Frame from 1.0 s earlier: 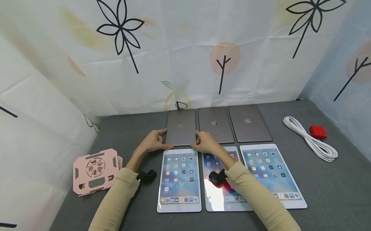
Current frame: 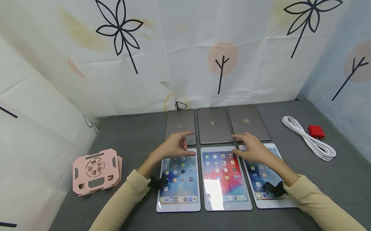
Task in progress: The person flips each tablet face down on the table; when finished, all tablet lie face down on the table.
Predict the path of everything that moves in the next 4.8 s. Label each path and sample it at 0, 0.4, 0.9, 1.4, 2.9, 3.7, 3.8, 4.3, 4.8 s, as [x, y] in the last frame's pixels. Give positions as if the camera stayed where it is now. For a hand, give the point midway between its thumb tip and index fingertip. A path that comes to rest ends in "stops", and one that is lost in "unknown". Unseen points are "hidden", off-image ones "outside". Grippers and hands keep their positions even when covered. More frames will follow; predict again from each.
gold tablet with white front: [271, 175] [271, 175] [271, 175] [271, 175] [290, 171] [290, 169] [289, 169] [284, 169] [277, 168]
left hand: [194, 143] [216, 146] [236, 150] [243, 153] [260, 163] [272, 162] [272, 157] [271, 137] [266, 137]
right hand: [232, 144] [253, 145] [269, 150] [273, 151] [289, 137] [282, 134] [281, 134] [277, 138] [271, 146]

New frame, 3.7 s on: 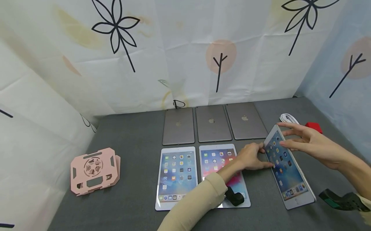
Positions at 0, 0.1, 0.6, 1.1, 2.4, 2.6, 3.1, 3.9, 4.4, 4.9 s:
gold tablet with white front: [288, 167] [287, 166] [282, 166] [275, 166] [268, 169] [270, 169] [270, 170] stops
left hand: [270, 159] [270, 155] [269, 135] [264, 135] [248, 146] [247, 148] stops
right hand: [280, 132] [279, 132] [275, 136] [269, 144] [273, 145] [275, 144] [272, 147] stops

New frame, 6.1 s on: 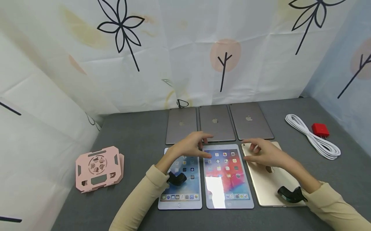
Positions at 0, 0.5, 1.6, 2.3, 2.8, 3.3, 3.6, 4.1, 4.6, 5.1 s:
gold tablet with white front and red wallpaper: [227, 176] [227, 175] [228, 175] [230, 173] [242, 169] [250, 167] [254, 166] [255, 167] [252, 167] [249, 166]
left hand: [212, 147] [207, 156] [208, 157] [211, 155] [221, 152] [230, 152] [234, 152] [239, 153] [240, 152] [236, 136]
right hand: [243, 152] [235, 155] [237, 152] [239, 147] [252, 141] [256, 136] [257, 134] [256, 134] [248, 132] [243, 133]

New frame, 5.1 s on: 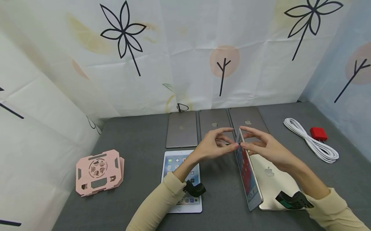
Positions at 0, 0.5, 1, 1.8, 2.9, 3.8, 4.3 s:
gold tablet with white front and red wallpaper: [248, 169] [245, 169] [237, 169] [230, 173] [226, 176] stops
left hand: [235, 139] [236, 136] [230, 137] [215, 145] [207, 156] stops
right hand: [242, 136] [239, 138] [235, 151] [231, 154] [231, 155] stops

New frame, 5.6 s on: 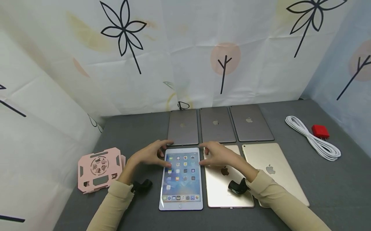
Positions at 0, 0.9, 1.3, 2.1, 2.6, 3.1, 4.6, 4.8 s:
gold tablet with white front: [181, 178] [181, 178] [180, 177] [185, 176] [199, 173] [207, 170] [191, 170] [189, 170]
left hand: [170, 154] [168, 159] [168, 159] [174, 158] [189, 156] [198, 156] [187, 135] [185, 136]
right hand: [198, 156] [198, 158] [197, 156] [200, 151] [211, 146] [215, 142] [192, 147] [193, 151]

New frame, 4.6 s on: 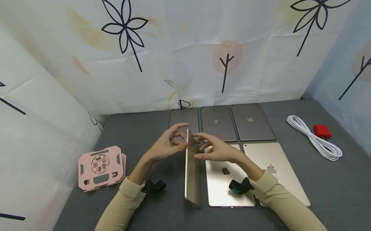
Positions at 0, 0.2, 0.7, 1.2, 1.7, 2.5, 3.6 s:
gold tablet with white front: [192, 169] [190, 169] [184, 171] [181, 173] [181, 174] stops
left hand: [189, 134] [186, 135] [175, 141] [169, 146] [166, 151] [168, 154] [168, 155]
right hand: [193, 146] [194, 150] [194, 154] stops

